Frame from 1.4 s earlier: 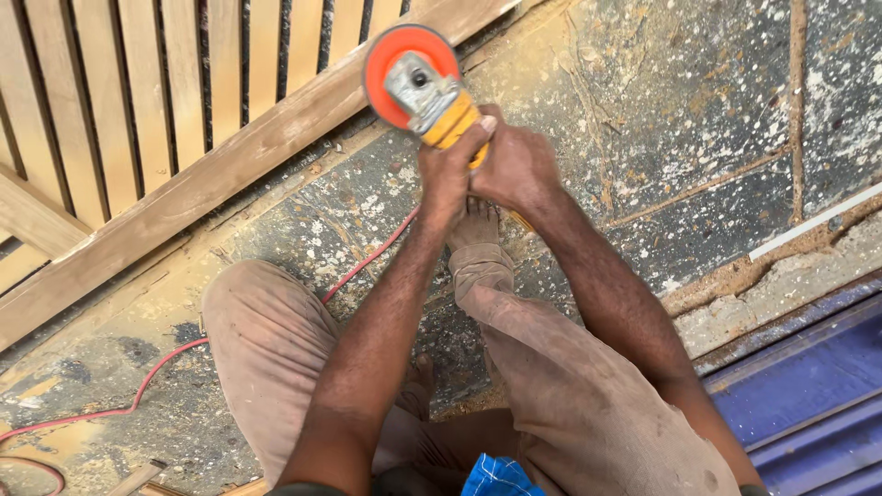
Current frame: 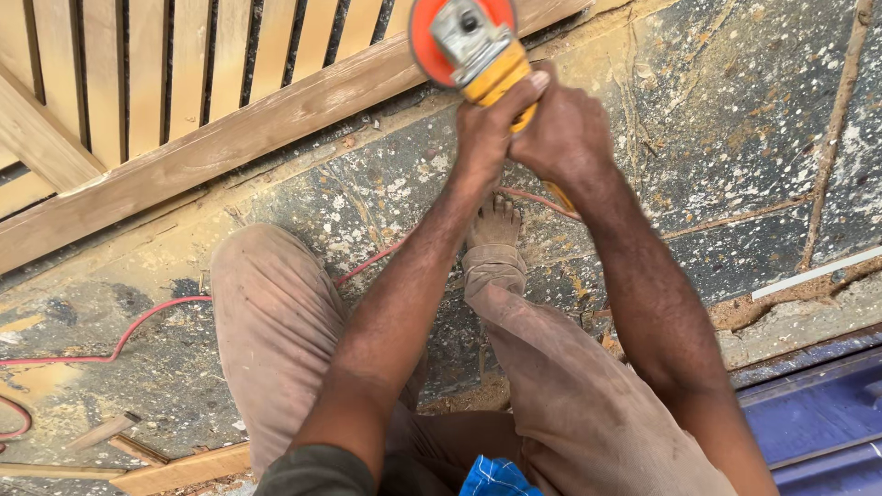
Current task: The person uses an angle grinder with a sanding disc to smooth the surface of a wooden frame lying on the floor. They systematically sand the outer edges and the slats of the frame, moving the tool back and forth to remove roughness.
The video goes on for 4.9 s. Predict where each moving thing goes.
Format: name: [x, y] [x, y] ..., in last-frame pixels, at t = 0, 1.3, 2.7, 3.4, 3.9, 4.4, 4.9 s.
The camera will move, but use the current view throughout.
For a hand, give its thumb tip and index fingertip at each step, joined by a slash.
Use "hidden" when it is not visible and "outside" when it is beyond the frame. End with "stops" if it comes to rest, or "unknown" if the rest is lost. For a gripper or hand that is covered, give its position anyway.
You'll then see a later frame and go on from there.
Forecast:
yellow angle grinder with orange sanding disc: [491, 69] [474, 81] [598, 57] outside [606, 34] outside [581, 84]
left hand: [533, 90]/[528, 78] [515, 99]/[511, 88] [640, 84]/[629, 77] outside [643, 62]/[629, 57] outside [620, 97]/[610, 91]
right hand: [509, 124]/[537, 95] [489, 138]/[517, 92] [581, 116]/[604, 102] outside [583, 99]/[614, 89] [574, 42]/[607, 24] [569, 132]/[594, 115]

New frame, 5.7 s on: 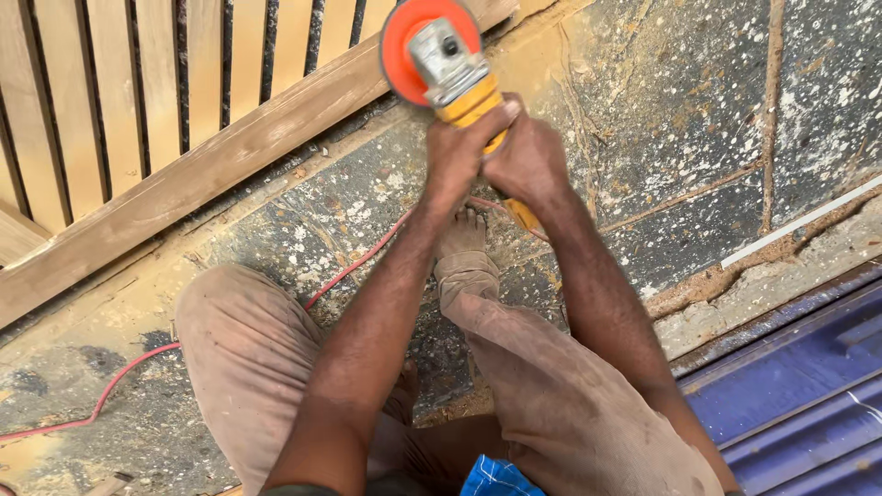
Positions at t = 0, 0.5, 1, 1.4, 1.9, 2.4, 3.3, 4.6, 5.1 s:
yellow angle grinder with orange sanding disc: [466, 101] [508, 96] [470, 107] [511, 65] [509, 81] [509, 5] [608, 188] outside [286, 424]
left hand: [510, 109]/[507, 98] [551, 109]/[546, 99] [512, 121]/[506, 109] [552, 77]/[549, 66] [555, 101]/[549, 92] outside [560, 278]/[541, 218] [325, 348]/[278, 309] [380, 366]/[367, 282]
right hand: [480, 147]/[502, 112] [519, 146]/[537, 125] [480, 160]/[501, 130] [510, 118]/[542, 83] [520, 131]/[537, 113] [501, 27]/[530, 1] [554, 198]/[577, 158] [316, 389]/[300, 303] [353, 328]/[347, 274]

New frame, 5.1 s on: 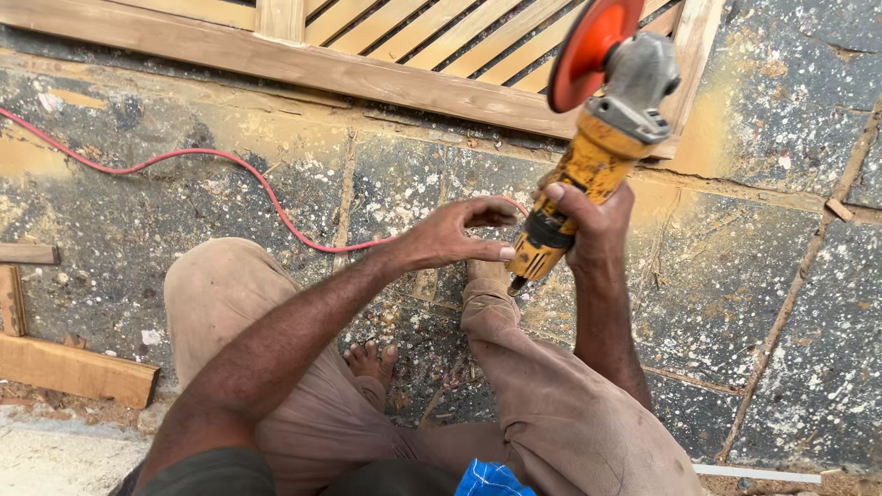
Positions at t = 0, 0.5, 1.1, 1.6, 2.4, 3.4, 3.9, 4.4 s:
yellow angle grinder with orange sanding disc: [606, 141] [470, 151] [214, 61] [87, 210] [141, 278] [148, 283] [140, 268] [140, 268]
left hand: [505, 256]/[510, 212] [483, 247]/[491, 205] [273, 111]/[238, 93] [164, 255]/[118, 256] [203, 301]/[160, 317] [208, 299]/[161, 326] [251, 247]/[236, 236] [333, 107]/[298, 115]
right hand: [556, 190]/[560, 167] [452, 210]/[452, 182] [464, 195]/[469, 171] [479, 210]/[487, 188] [474, 208]/[482, 189] [474, 213]/[484, 194] [469, 215]/[478, 194] [484, 224]/[494, 204]

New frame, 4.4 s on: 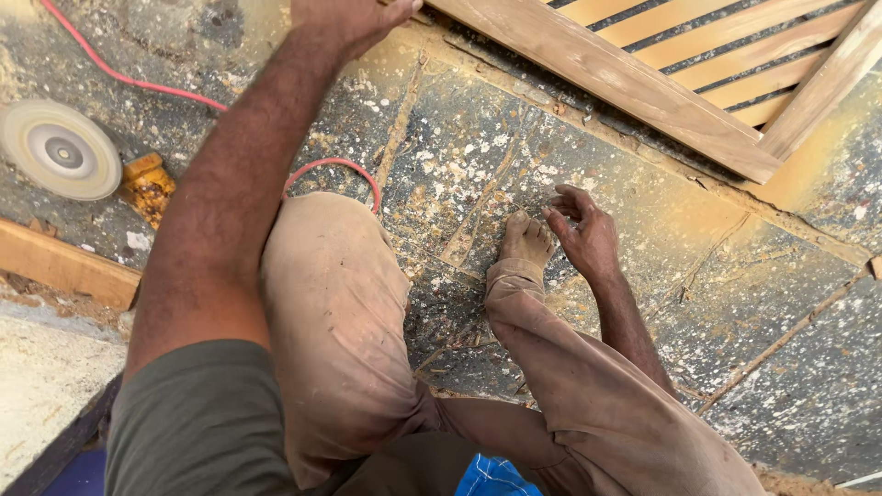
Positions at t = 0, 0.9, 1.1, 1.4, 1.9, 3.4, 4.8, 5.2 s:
yellow angle grinder with orange sanding disc: [135, 179] [135, 179] [135, 179] [135, 179] [137, 188] [341, 117] outside outside
left hand: [406, 23]/[354, 17] [411, 10]/outside [366, 64]/[347, 40] [258, 188]/[236, 180] [178, 207]/[135, 211] [365, 170]/[347, 126] outside outside
right hand: [545, 213]/[560, 190] [551, 217]/[565, 195] [553, 217]/[567, 195] [559, 220]/[572, 199] [545, 211]/[559, 190] [589, 185]/[594, 155] outside outside

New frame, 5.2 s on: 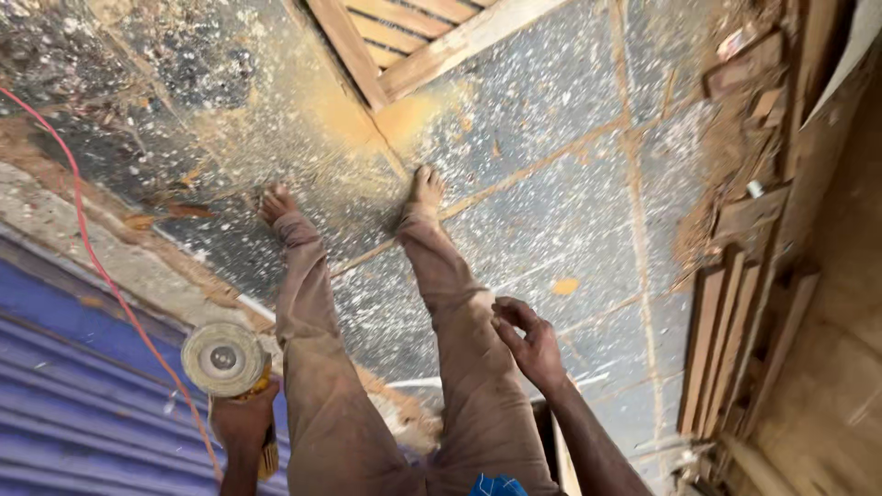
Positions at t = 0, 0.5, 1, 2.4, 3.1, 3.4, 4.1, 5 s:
yellow angle grinder with orange sanding disc: [237, 386] [391, 389] [469, 387] [573, 68] [596, 63] [612, 53] [571, 63] [465, 93]
left hand: [278, 380]/[248, 365] [420, 375]/[388, 368] [489, 370]/[465, 365] [591, 87]/[568, 60] [575, 126]/[559, 114] [582, 123]/[567, 121] [552, 108]/[538, 94] [486, 89]/[482, 77]
right hand: [498, 319]/[502, 299] [548, 330]/[544, 304] [571, 299]/[560, 273] [573, 79]/[584, 60] [573, 92]/[578, 74] [588, 72]/[591, 58] [559, 85]/[566, 68] [481, 102]/[492, 85]

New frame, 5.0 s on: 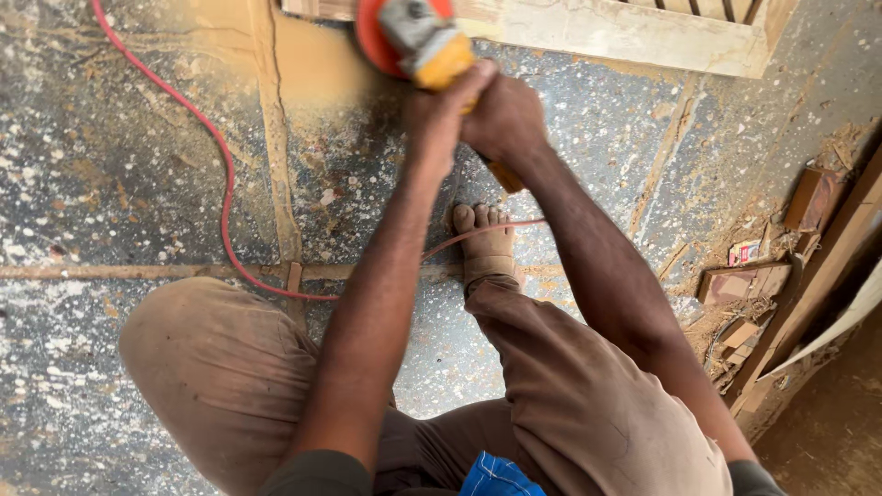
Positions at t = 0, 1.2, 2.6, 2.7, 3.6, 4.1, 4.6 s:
yellow angle grinder with orange sanding disc: [444, 66] [630, 98] [666, 91] [684, 96] [546, 34] [671, 73] [621, 74]
left hand: [484, 75]/[479, 70] [659, 116]/[635, 120] [708, 106]/[682, 107] [731, 110]/[700, 112] [588, 48]/[572, 44] [709, 90]/[690, 91] [657, 92]/[643, 86]
right hand: [457, 114]/[483, 104] [608, 139]/[624, 141] [649, 135]/[665, 139] [668, 139]/[681, 141] [554, 87]/[583, 58] [659, 115]/[682, 114] [611, 122]/[627, 106]

